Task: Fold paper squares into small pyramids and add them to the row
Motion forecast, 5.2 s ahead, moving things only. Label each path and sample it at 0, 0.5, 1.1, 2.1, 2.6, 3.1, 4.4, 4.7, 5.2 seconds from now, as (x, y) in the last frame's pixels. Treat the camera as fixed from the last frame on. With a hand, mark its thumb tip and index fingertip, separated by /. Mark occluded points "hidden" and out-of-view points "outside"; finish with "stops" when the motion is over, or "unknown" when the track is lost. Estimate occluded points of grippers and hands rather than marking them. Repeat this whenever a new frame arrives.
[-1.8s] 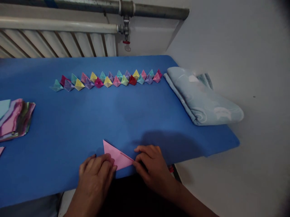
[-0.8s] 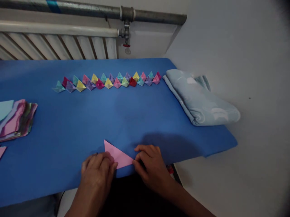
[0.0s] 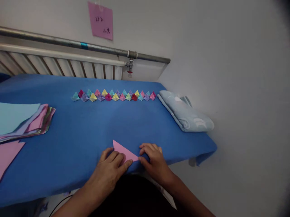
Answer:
pink folded paper: (123, 153) (121, 154) (121, 156) (122, 155) (119, 157) (118, 170) (101, 194) (101, 196) (101, 197)
left hand: (119, 164)/(133, 159) (121, 170)/(129, 163) (112, 177)/(123, 166) (112, 177)/(123, 167) (112, 179)/(122, 168) (110, 175)/(109, 185) (98, 189)/(99, 193) (99, 190)/(102, 193) (99, 191)/(103, 193)
right hand: (141, 156)/(139, 155) (133, 177)/(126, 163) (146, 174)/(132, 162) (139, 181)/(122, 163) (137, 169)/(123, 162) (133, 179)/(121, 178) (97, 190)/(98, 159) (92, 199)/(95, 164) (90, 204)/(92, 171)

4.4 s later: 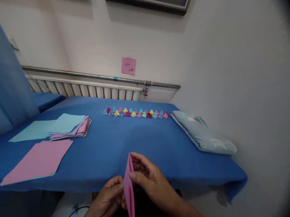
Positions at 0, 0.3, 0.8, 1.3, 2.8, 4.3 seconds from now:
pink folded paper: (129, 184) (128, 186) (128, 187) (127, 189) (129, 192) (139, 181)
left hand: (125, 183)/(124, 189) (125, 184)/(125, 191) (124, 186)/(126, 191) (123, 188)/(126, 191) (125, 191)/(126, 196) (130, 177)/(127, 183)
right hand: (131, 173)/(128, 154) (128, 177)/(126, 158) (127, 179)/(124, 162) (127, 182)/(123, 164) (130, 180)/(127, 163) (131, 178)/(132, 172)

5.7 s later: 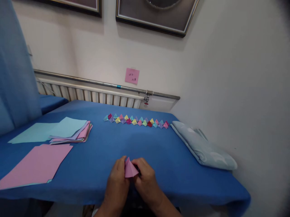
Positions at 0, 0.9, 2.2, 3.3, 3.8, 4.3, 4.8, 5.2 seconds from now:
pink folded paper: (130, 169) (130, 171) (129, 175) (124, 176) (127, 179) (128, 182) (129, 183) (130, 187)
left hand: (128, 169)/(129, 157) (125, 170)/(129, 157) (126, 166)/(125, 160) (124, 174)/(118, 158) (125, 183)/(126, 161) (126, 185)/(127, 162) (126, 186)/(126, 162) (124, 178)/(125, 180)
right hand: (133, 168)/(128, 165) (135, 168)/(128, 161) (137, 171)/(128, 163) (134, 182)/(128, 165) (131, 179)/(128, 172) (132, 178)/(130, 176) (132, 173)/(130, 176) (134, 171)/(133, 176)

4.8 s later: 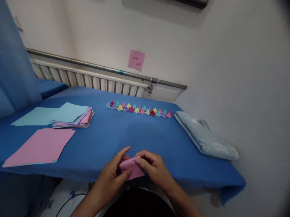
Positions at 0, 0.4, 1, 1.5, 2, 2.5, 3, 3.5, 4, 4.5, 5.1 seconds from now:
pink folded paper: (132, 168) (134, 171) (133, 171) (133, 172) (134, 174) (133, 179) (132, 170) (133, 169) (132, 173) (133, 181) (134, 181)
left hand: (129, 170)/(129, 149) (128, 163)/(128, 165) (126, 164)/(126, 167) (126, 166)/(126, 170) (128, 165)/(128, 168) (127, 165)/(126, 174) (118, 165)/(119, 168) (123, 170)/(124, 172) (128, 170)/(132, 169) (128, 169)/(132, 171) (128, 167)/(129, 175)
right hand: (136, 159)/(133, 161) (137, 158)/(136, 162) (136, 160)/(134, 164) (137, 159)/(136, 165) (136, 158)/(137, 165) (134, 160)/(134, 169) (133, 189)/(133, 155) (135, 165)/(133, 166) (135, 170)/(133, 170) (136, 167)/(134, 171) (135, 165)/(134, 171)

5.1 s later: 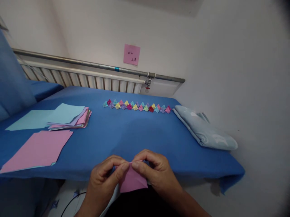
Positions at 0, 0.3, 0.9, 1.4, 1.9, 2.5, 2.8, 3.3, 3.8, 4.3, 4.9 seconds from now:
pink folded paper: (132, 178) (132, 178) (128, 162) (129, 168) (130, 167) (133, 166) (134, 167) (136, 156) (135, 162) (133, 155) (132, 157)
left hand: (126, 165)/(127, 173) (127, 163)/(128, 172) (118, 155)/(119, 160) (131, 168)/(132, 167) (125, 166)/(115, 177) (128, 165)/(126, 174) (126, 160)/(125, 171) (131, 164)/(128, 174) (131, 168)/(126, 180) (126, 150)/(122, 157) (129, 150)/(131, 152)
right hand: (133, 162)/(132, 168) (132, 160)/(134, 167) (133, 165)/(131, 168) (134, 164)/(137, 173) (135, 161)/(142, 170) (133, 167)/(132, 168) (133, 166)/(132, 169) (135, 156)/(134, 158) (139, 152)/(139, 156) (141, 153)/(143, 159) (135, 160)/(130, 153)

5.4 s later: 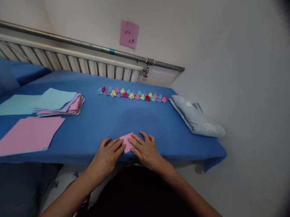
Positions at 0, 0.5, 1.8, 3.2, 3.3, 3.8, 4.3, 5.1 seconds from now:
left hand: (116, 152)/(127, 146) (118, 146)/(127, 146) (125, 145)/(128, 141) (124, 137)/(122, 140) (125, 137)/(122, 140) (124, 137)/(122, 140) (124, 137)/(121, 139) (127, 144)/(135, 143)
right hand: (131, 148)/(128, 139) (131, 153)/(128, 141) (128, 154)/(128, 142) (139, 141)/(139, 144) (139, 141)/(139, 144) (140, 140)/(140, 143) (139, 140)/(141, 143) (139, 145)/(134, 139)

